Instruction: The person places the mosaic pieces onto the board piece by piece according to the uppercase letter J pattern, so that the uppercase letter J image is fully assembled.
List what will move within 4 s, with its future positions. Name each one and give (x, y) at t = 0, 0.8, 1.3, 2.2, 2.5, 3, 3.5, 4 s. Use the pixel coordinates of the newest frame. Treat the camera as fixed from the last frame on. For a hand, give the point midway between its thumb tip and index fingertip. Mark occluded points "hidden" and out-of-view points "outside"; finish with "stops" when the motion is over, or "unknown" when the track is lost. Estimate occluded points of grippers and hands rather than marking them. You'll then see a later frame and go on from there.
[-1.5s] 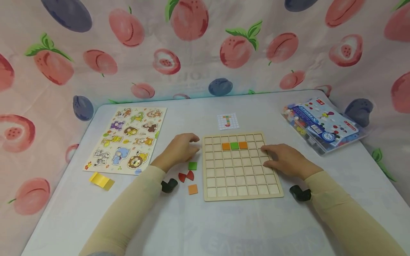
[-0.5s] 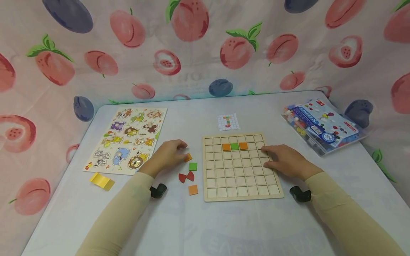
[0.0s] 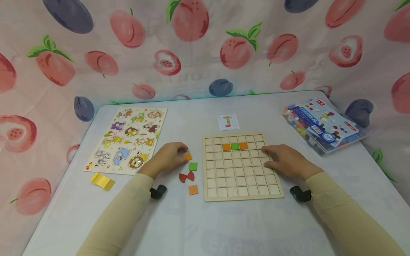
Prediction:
orange square mosaic tile: (188, 156) (187, 154) (193, 154) (211, 156) (216, 156) (223, 156) (228, 155) (231, 154)
left hand: (189, 155) (188, 154) (194, 153) (212, 155) (215, 156) (223, 155) (229, 154) (232, 153)

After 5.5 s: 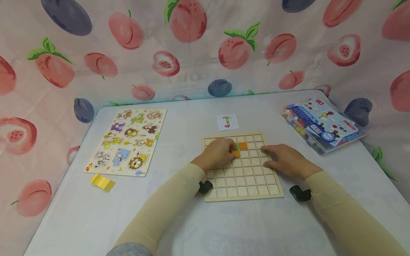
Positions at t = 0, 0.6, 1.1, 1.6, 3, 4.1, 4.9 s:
left hand: (236, 152) (236, 152) (232, 151) (226, 152) (202, 159) (196, 164) (191, 166)

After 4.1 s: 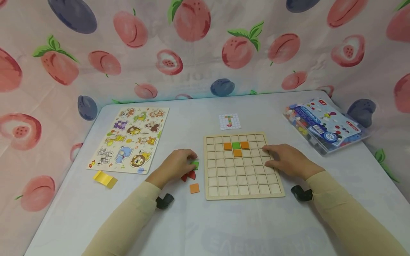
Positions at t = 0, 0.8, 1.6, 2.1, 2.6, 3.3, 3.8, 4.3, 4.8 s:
green square mosaic tile: (195, 165) (192, 166) (190, 165) (194, 163) (202, 163) (215, 165) (221, 164) (229, 161) (234, 162)
left hand: (198, 162) (192, 165) (190, 165) (194, 163) (203, 163) (215, 164) (221, 162) (230, 160) (234, 160)

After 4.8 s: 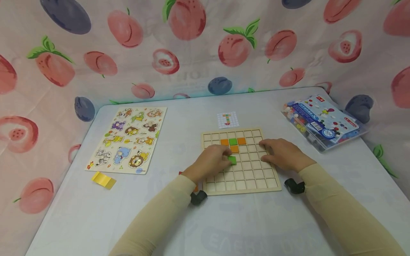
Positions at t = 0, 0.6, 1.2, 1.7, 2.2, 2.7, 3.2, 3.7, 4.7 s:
left hand: (232, 158) (232, 157) (236, 154) (236, 154) (236, 155) (229, 150) (215, 152) (206, 152) (196, 161)

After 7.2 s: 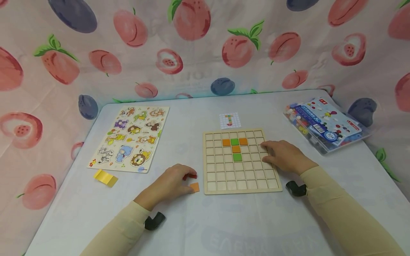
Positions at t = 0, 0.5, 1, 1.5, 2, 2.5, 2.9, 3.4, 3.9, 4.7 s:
orange square mosaic tile: (195, 187) (194, 183) (194, 183) (194, 182) (194, 182) (198, 180) (203, 178) (208, 177) (214, 177) (222, 175)
left hand: (196, 184) (196, 182) (195, 184) (194, 184) (194, 182) (198, 180) (203, 178) (208, 178) (214, 178) (224, 175)

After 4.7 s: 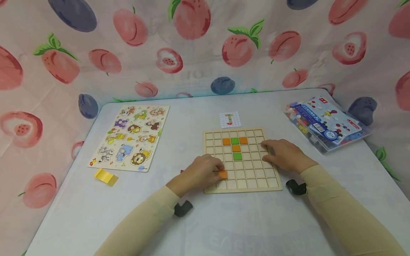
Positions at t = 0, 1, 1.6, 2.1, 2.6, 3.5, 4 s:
orange square mosaic tile: (222, 174) (230, 172) (233, 170) (234, 168) (237, 165) stops
left hand: (224, 174) (229, 171) (233, 169) (234, 166) (236, 165) stops

